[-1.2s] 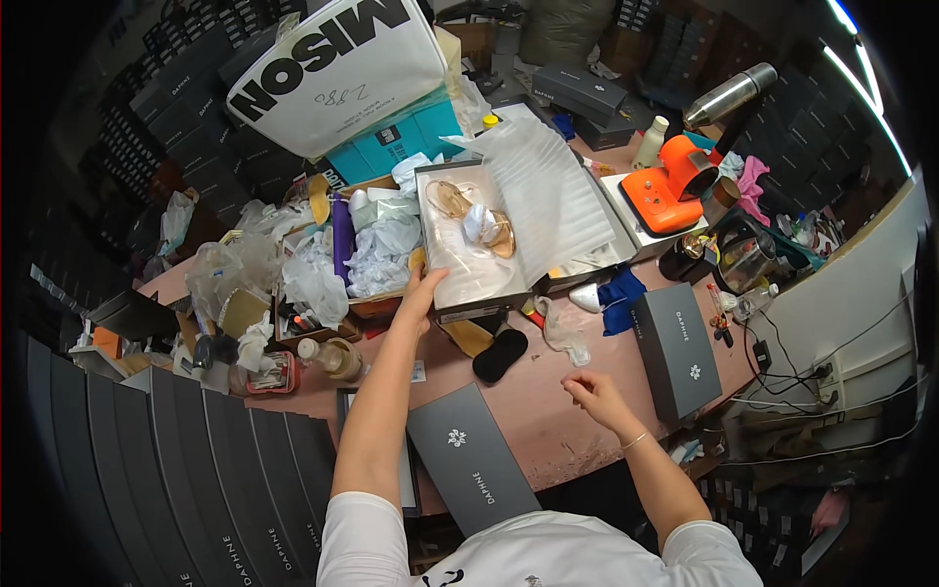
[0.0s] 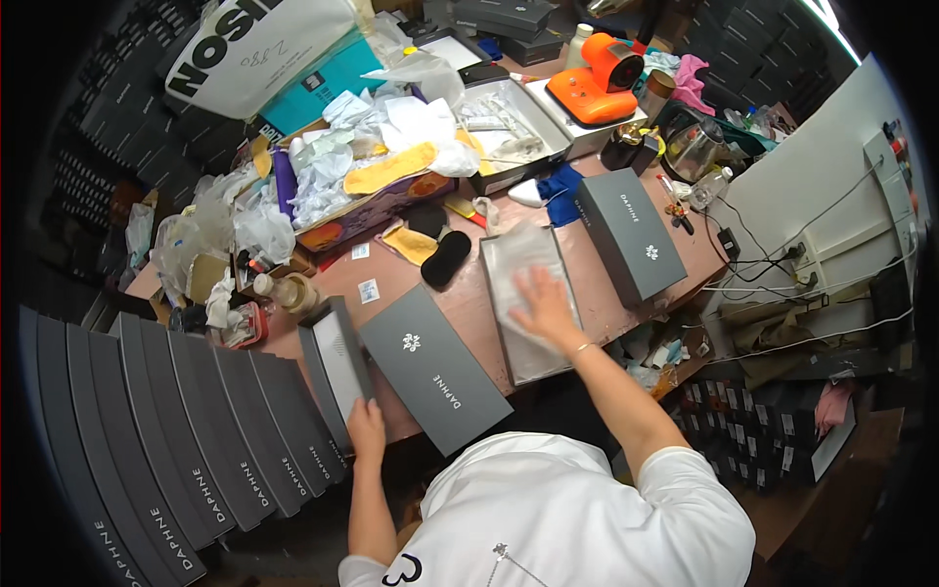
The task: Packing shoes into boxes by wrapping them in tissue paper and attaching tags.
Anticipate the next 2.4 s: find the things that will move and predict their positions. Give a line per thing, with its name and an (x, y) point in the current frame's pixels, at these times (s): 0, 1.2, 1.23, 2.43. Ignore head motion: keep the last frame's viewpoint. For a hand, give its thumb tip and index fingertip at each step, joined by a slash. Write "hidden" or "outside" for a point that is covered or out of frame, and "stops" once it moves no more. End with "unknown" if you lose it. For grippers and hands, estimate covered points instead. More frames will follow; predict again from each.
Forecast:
grey shoe box with sandals: (531, 304) (520, 308) (532, 309) (754, 571)
grey DAPHNE shoe box lid: (339, 371) (529, 308) (542, 310) (763, 577)
left hand: (372, 401)/(367, 408) (486, 314)/(498, 316) (495, 317)/(505, 318) (760, 547)/(744, 547)
right hand: (515, 309)/(522, 274) (551, 326)/(560, 295) (564, 336)/(574, 303) outside

